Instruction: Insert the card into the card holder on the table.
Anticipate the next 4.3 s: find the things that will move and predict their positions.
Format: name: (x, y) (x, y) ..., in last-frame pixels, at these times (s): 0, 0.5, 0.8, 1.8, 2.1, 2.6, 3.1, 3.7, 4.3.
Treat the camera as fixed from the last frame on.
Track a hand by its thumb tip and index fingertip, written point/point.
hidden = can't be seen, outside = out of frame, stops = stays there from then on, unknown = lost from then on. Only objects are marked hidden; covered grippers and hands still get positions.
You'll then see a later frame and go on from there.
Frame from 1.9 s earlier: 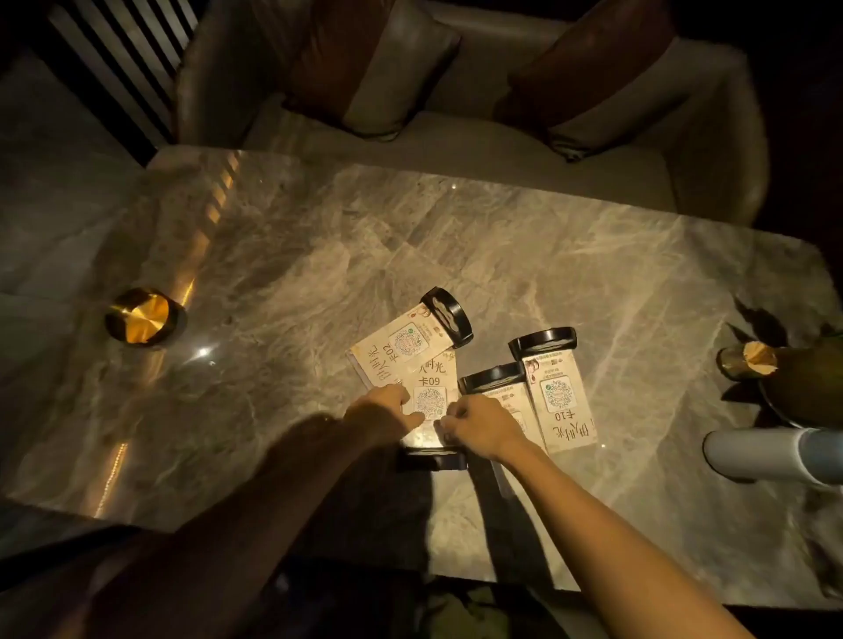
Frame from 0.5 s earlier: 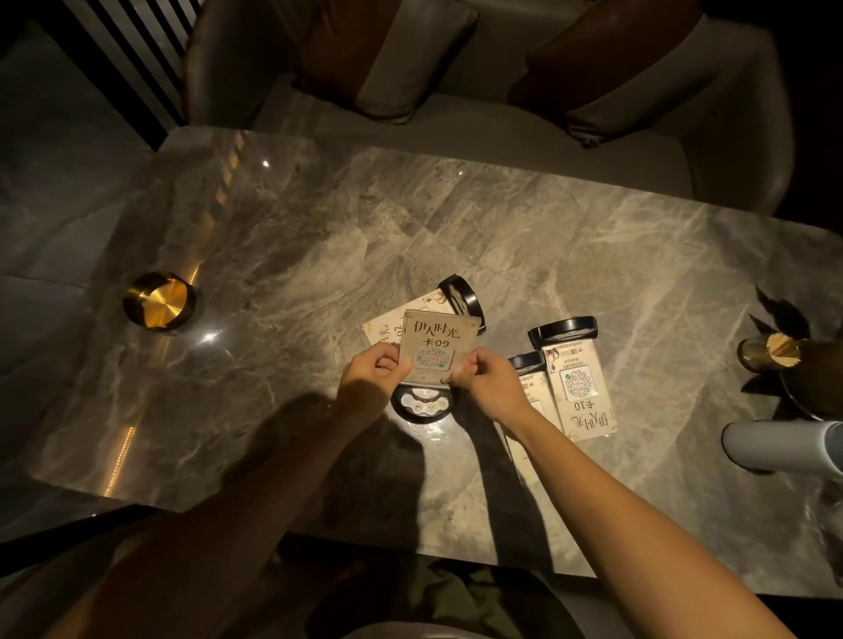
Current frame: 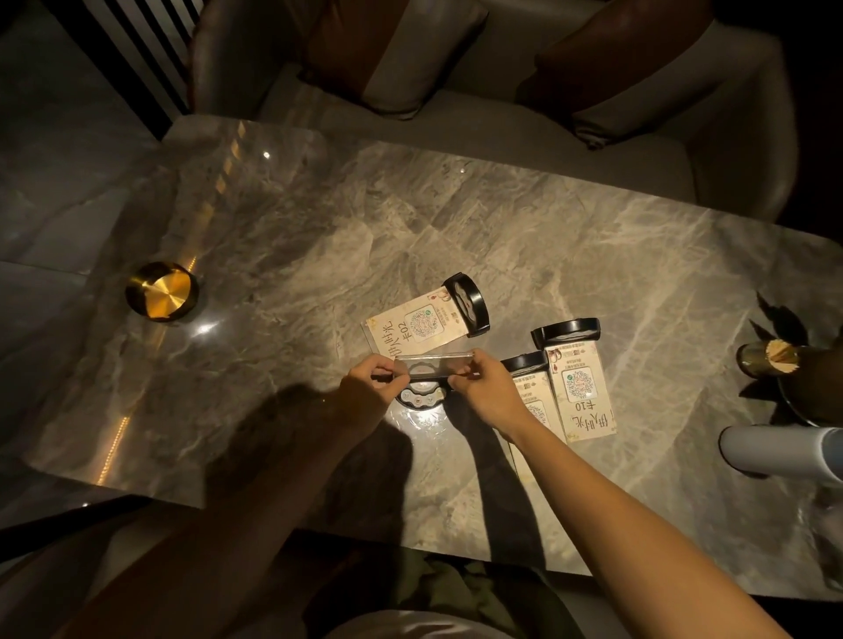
card stand 03 with black base: (533, 395) (533, 395) (551, 433) (578, 391) (549, 381) (535, 390) (520, 386) stops
card stand 10 with black base: (577, 379) (577, 379) (577, 379) (577, 379) (577, 379) (577, 379) (577, 379) (609, 385) (652, 351)
left hand: (405, 383)/(397, 376) (523, 425)/(517, 402) (549, 402)/(558, 352) (539, 394)/(527, 348) (543, 383)/(532, 345) (521, 378)/(513, 373) (560, 437)/(545, 425) (585, 420)/(574, 432) (637, 373)/(628, 378)
right hand: (453, 379)/(456, 372) (546, 416)/(552, 398) (566, 454)/(578, 438) (614, 413)/(608, 404) (585, 385)/(578, 383) (577, 388)/(568, 380) (617, 411)/(617, 385) (630, 416)/(624, 398) (678, 357)/(673, 350)

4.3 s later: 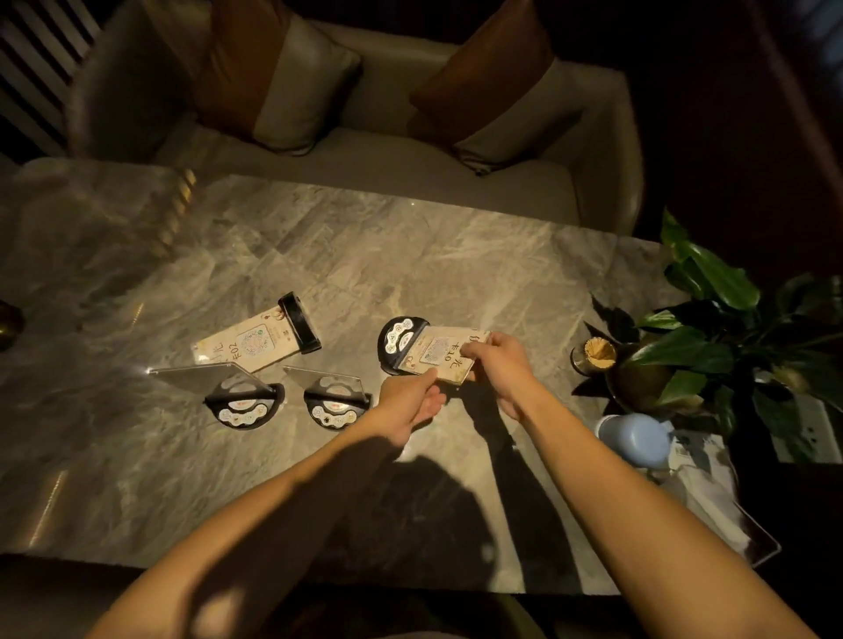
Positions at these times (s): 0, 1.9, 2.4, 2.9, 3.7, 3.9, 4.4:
card stand 10 with black base: (432, 350) (402, 327) stops
card stand 02 with black base: (258, 337) (240, 340) (247, 345) (259, 292) (282, 286) (276, 284) (276, 281)
left hand: (436, 374)/(438, 380) (226, 344)/(213, 312) (210, 340)/(202, 326) (221, 298)/(215, 293) (271, 266)/(271, 249) (283, 251)/(280, 220) (388, 320)/(391, 278)
right hand: (465, 355)/(465, 350) (250, 324)/(238, 294) (260, 324)/(259, 311) (293, 279)/(285, 277) (318, 289)/(320, 282) (328, 279)/(328, 265) (430, 316)/(452, 276)

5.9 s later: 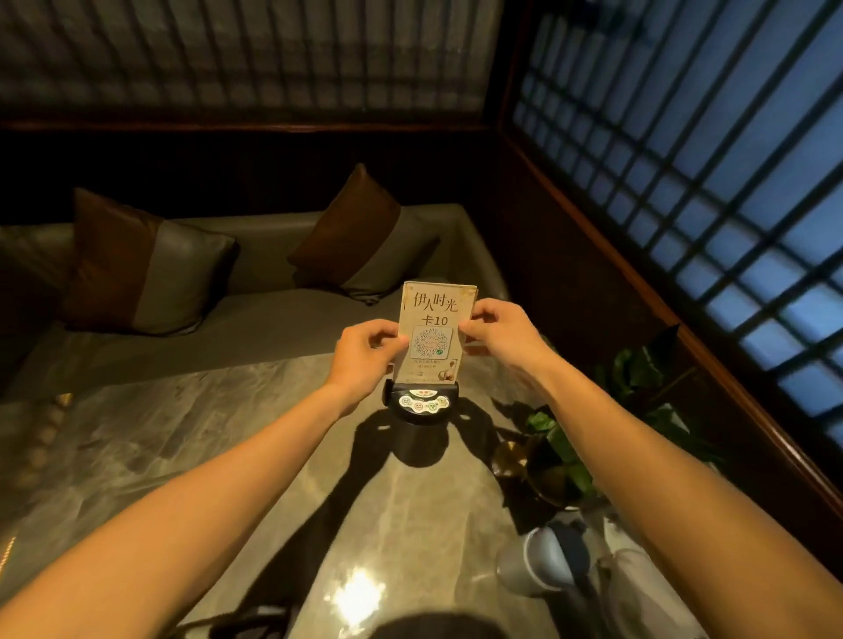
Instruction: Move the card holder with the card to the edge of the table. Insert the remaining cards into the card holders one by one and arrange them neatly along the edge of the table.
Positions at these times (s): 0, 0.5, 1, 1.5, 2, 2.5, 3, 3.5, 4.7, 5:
card stand 03 with black base: (253, 623) (253, 623) (253, 623) (253, 623) (253, 623) (253, 623) (253, 623) (252, 610) (456, 334) (473, 322)
card stand 10 with black base: (429, 348) (517, 300) (521, 328) (519, 335) (529, 324) (537, 317) stops
left hand: (408, 334)/(414, 330) (513, 283)/(513, 280) (518, 311)/(516, 309) (525, 317)/(517, 312) (501, 323)/(478, 313) (351, 409)/(332, 379) (217, 606)/(213, 547) (209, 628)/(209, 621) (442, 321)/(438, 319) (463, 314)/(458, 310)
right hand: (468, 319)/(462, 315) (557, 271)/(553, 266) (561, 297)/(557, 298) (557, 308)/(550, 304) (521, 308)/(520, 306) (344, 398)/(346, 356) (267, 591)/(257, 533) (268, 611)/(269, 604) (476, 311)/(470, 308) (493, 302)/(489, 302)

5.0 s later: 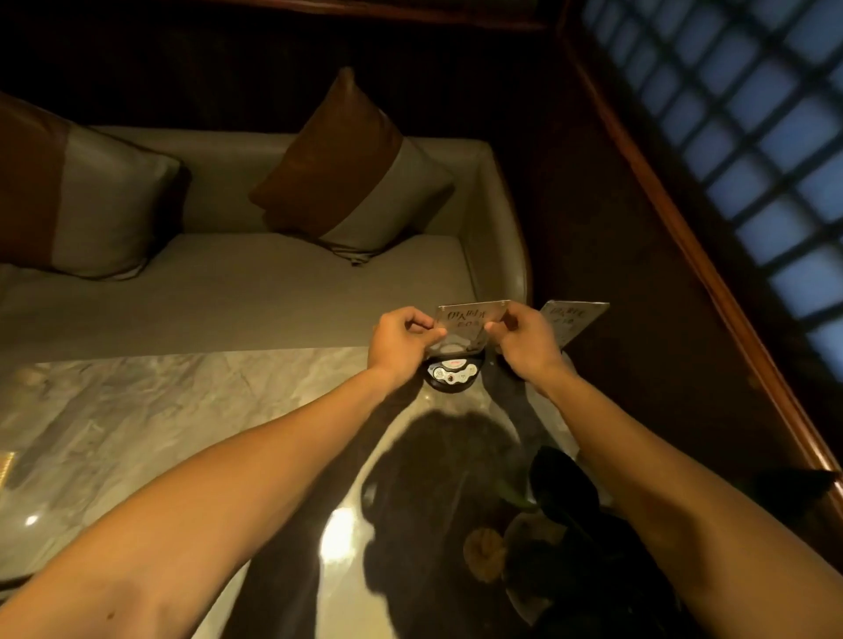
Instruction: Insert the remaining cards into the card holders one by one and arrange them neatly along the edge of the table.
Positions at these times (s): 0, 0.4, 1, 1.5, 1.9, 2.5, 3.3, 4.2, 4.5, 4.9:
card stand 03 with black base: (461, 343) (472, 342) (478, 338) stops
card stand 02 with black base: outside outside outside outside outside outside (313, 404) (401, 354) (402, 352) (414, 337)
left hand: (444, 335)/(436, 331) (455, 332)/(448, 329) (403, 358)/(396, 347) (32, 472)/(37, 437) outside outside (263, 397)/(268, 391) (367, 362)/(359, 337) (308, 382)/(306, 362) (51, 496)/(64, 467)
right hand: (493, 322)/(487, 321) (502, 325)/(496, 321) (499, 337)/(493, 347) (157, 432)/(179, 389) outside outside (319, 393)/(318, 391) (411, 357)/(413, 342) (382, 381)/(383, 374) (111, 533)/(144, 478)

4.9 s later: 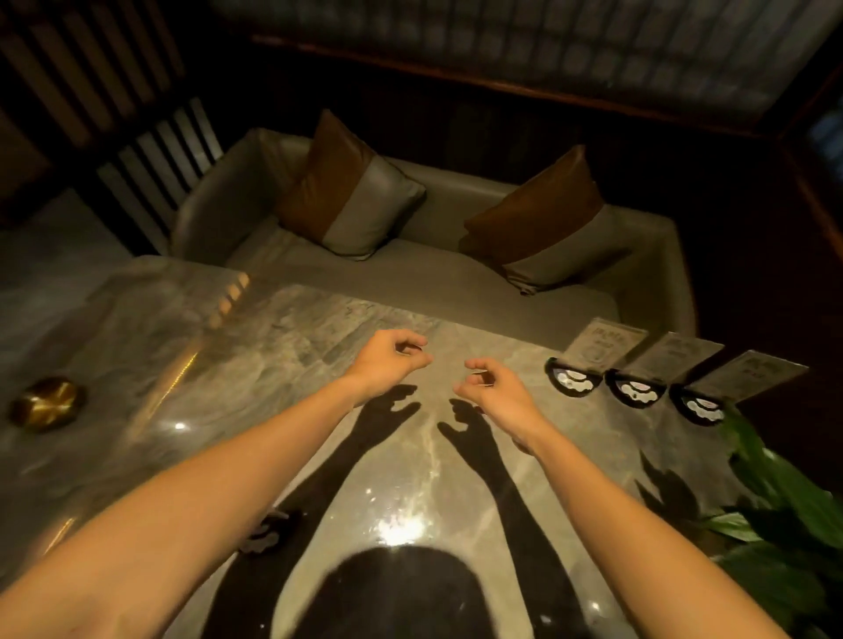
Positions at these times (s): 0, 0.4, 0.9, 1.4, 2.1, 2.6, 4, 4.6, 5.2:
card stand 09 with black base: (265, 532) (265, 532) (245, 516) (326, 467) (511, 343) (522, 335) (591, 317) stops
card stand 03 with black base: (659, 368) (659, 368) (659, 368) (659, 368) (659, 368) (659, 368) (651, 370) (680, 378) (678, 374)
card stand 10 with black base: (731, 385) (731, 385) (731, 385) (731, 385) (731, 385) (731, 385) (710, 389) (737, 399) (746, 392)
left hand: (432, 355)/(427, 345) (268, 397)/(269, 385) (185, 499)/(205, 481) (294, 455)/(295, 448) (505, 324)/(507, 317) (516, 317)/(518, 313) (697, 344)/(696, 343) (723, 354)/(724, 353) (721, 353)/(721, 350)
right hand: (455, 387)/(464, 367) (297, 465)/(303, 425) (241, 524)/(232, 517) (340, 453)/(334, 453) (537, 330)/(536, 334) (553, 332)/(548, 325) (785, 371)/(777, 367) (808, 384)/(796, 377) (808, 373)/(794, 368)

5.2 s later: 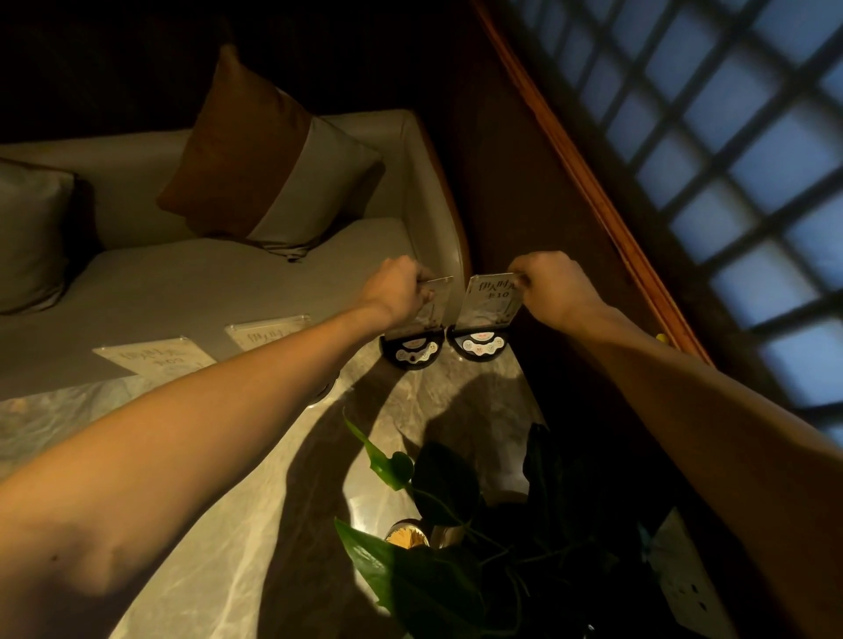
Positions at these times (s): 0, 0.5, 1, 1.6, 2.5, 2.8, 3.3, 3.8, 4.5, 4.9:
card stand 03 with black base: (420, 321) (423, 322) (419, 321) (413, 320) (414, 321) (404, 334) stops
card stand 10 with black base: (486, 316) (485, 315) (485, 317) (475, 316) (473, 317) (467, 309) stops
card stand 02 with black base: (271, 333) (271, 333) (271, 333) (271, 333) (271, 333) (271, 333) (271, 333) (304, 335) (334, 334) (334, 334)
left hand: (429, 292)/(433, 286) (433, 291)/(436, 284) (426, 302)/(422, 264) (399, 289)/(411, 276) (402, 288)/(411, 275) (406, 301)/(402, 260) (257, 353)/(263, 330) (283, 316)/(274, 315) (313, 315)/(313, 311) (313, 311)/(313, 305)
right hand: (521, 280)/(511, 276) (519, 278)/(509, 272) (517, 291)/(511, 261) (512, 291)/(495, 270) (505, 284)/(492, 272) (500, 286)/(494, 252) (310, 318)/(299, 293) (323, 290)/(314, 292) (357, 289)/(348, 291) (355, 291)/(350, 293)

